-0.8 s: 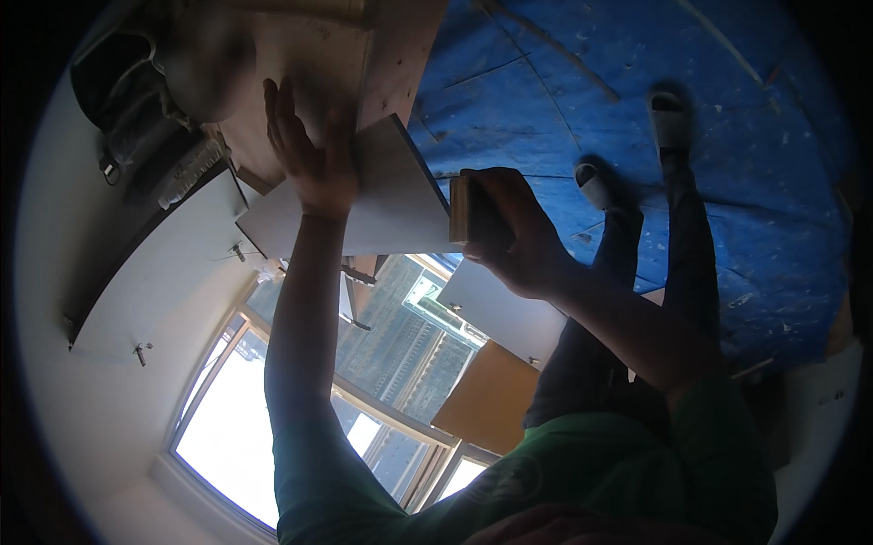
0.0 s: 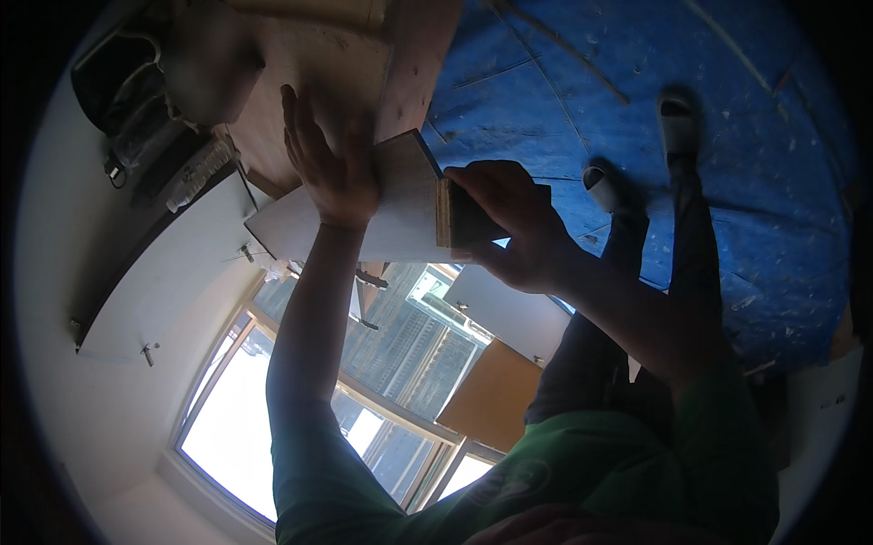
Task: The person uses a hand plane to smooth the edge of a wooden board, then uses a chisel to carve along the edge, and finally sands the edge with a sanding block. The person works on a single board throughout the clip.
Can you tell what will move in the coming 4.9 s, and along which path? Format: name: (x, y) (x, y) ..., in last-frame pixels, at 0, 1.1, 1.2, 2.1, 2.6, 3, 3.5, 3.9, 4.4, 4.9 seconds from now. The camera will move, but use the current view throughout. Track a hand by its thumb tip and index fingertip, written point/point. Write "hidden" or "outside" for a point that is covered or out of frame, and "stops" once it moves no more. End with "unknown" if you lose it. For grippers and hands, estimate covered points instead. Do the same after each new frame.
wooden sanding block with black sandpaper: (471, 213) (442, 170) (408, 111) (594, 233) (581, 205) (540, 174) (503, 185) (491, 174) (496, 230) (513, 294)
left hand: (359, 121)/(303, 87) (361, 123)/(302, 88) (362, 122)/(302, 85) (435, 186)/(387, 108) (381, 121)/(372, 106) (298, 165)/(267, 153) (300, 158)/(269, 150) stops
right hand: (449, 260)/(446, 171) (420, 227)/(423, 122) (393, 188)/(399, 76) (573, 268)/(591, 198) (565, 229)/(579, 160) (512, 189)/(529, 79) (501, 189)/(456, 124) (485, 177)/(442, 116) (504, 232)/(458, 181) (534, 308)/(492, 270)

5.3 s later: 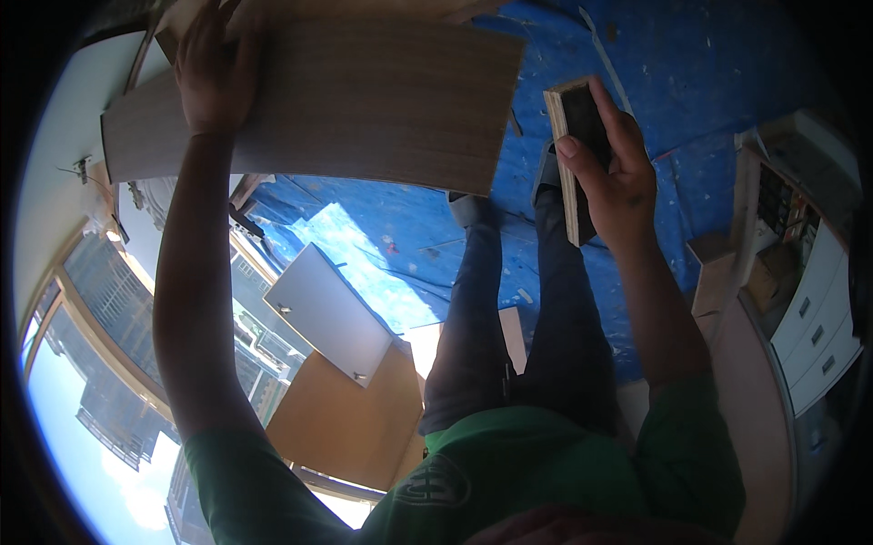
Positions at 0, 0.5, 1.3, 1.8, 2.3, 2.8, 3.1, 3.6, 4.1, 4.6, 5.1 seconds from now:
wooden sanding block with black sandpaper: (578, 150) (624, 78) outside stops
left hand: (267, 27)/outside (511, 308)/(537, 284) (437, 407)/(444, 400) (375, 361)/(378, 349) (406, 349)/(406, 334) (499, 372)/(493, 354) (537, 364)/(530, 346) (517, 313)/(509, 296) (483, 289)/(478, 273) (500, 282)/(496, 267) (573, 265)/(594, 240)
right hand: (557, 151)/(586, 86) (591, 75)/(628, 14) (620, 442)/(624, 440) (570, 443)/(571, 433) (618, 409)/(616, 403) (726, 342)/(719, 342) (740, 337)/(729, 329) (746, 347)/(741, 319) (766, 370)/(763, 343) (834, 320)/(826, 302) unknown

